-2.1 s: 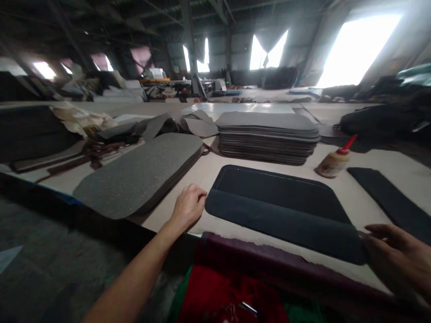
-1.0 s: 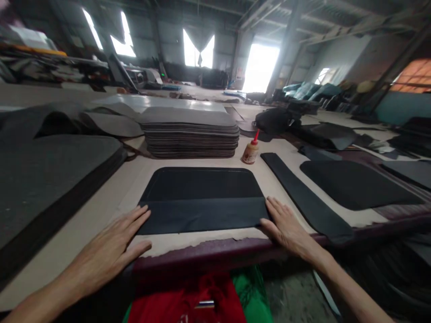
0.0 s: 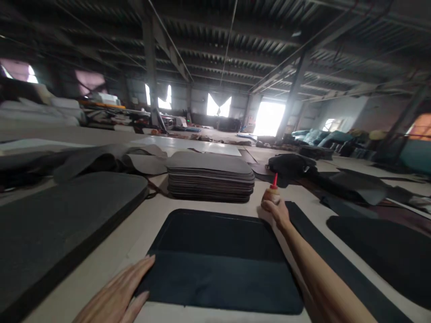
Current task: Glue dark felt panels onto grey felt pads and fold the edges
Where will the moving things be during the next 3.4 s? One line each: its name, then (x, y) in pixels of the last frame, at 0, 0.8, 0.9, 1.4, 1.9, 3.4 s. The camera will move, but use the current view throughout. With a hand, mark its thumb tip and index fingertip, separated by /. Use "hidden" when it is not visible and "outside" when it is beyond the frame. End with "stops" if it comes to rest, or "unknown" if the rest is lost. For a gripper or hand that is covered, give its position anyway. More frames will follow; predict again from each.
glue bottle with red nozzle: (251, 214) (191, 264) (186, 264) (171, 260) (177, 258) (254, 257)
left hand: (140, 292)/(151, 260) (147, 291)/(145, 246) (147, 291)/(146, 246) (148, 291)/(150, 246) (149, 293)/(149, 248) (150, 288)/(148, 247)

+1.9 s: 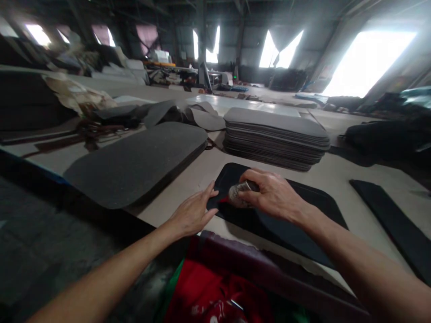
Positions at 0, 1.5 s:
glue bottle with red nozzle: (242, 194) (318, 216)
right hand: (244, 191)/(242, 188) (321, 212)/(317, 209)

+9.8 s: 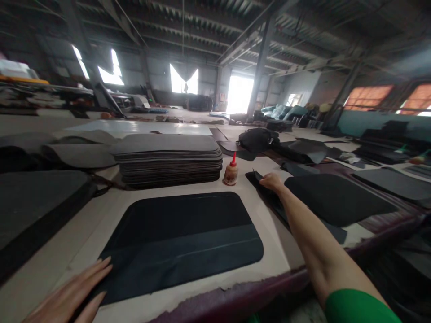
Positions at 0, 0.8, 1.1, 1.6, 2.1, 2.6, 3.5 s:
long dark felt strip: (283, 205) (287, 205) (297, 219) (309, 234) (321, 262) (308, 270) (285, 261)
right hand: (258, 181)/(262, 181) (268, 184)/(269, 189) (272, 199)/(269, 202) (281, 217)/(274, 220) (286, 221)/(280, 222) (286, 215)/(282, 215) (308, 252)/(297, 223)

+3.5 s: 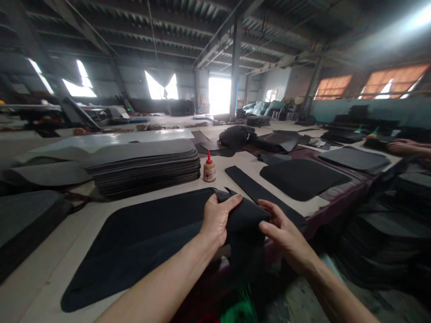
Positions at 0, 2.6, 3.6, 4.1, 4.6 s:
long dark felt strip: (244, 233) (104, 250) (138, 254) (138, 256) outside
left hand: (245, 196)/(233, 196) (60, 202)/(89, 190) (56, 287)/(42, 291) unknown
right hand: (258, 221)/(257, 202) outside/(130, 277) (226, 213)/(236, 215) (226, 213)/(235, 215) outside/(171, 307)

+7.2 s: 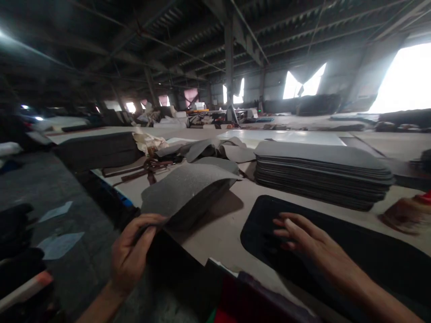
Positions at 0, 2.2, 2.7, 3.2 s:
grey felt pad: (190, 190) (327, 241) (318, 245) (307, 242)
left hand: (152, 226)/(158, 224) (266, 216)/(257, 213) (266, 214)/(255, 212) unknown
right hand: (290, 219)/(286, 216) outside outside outside

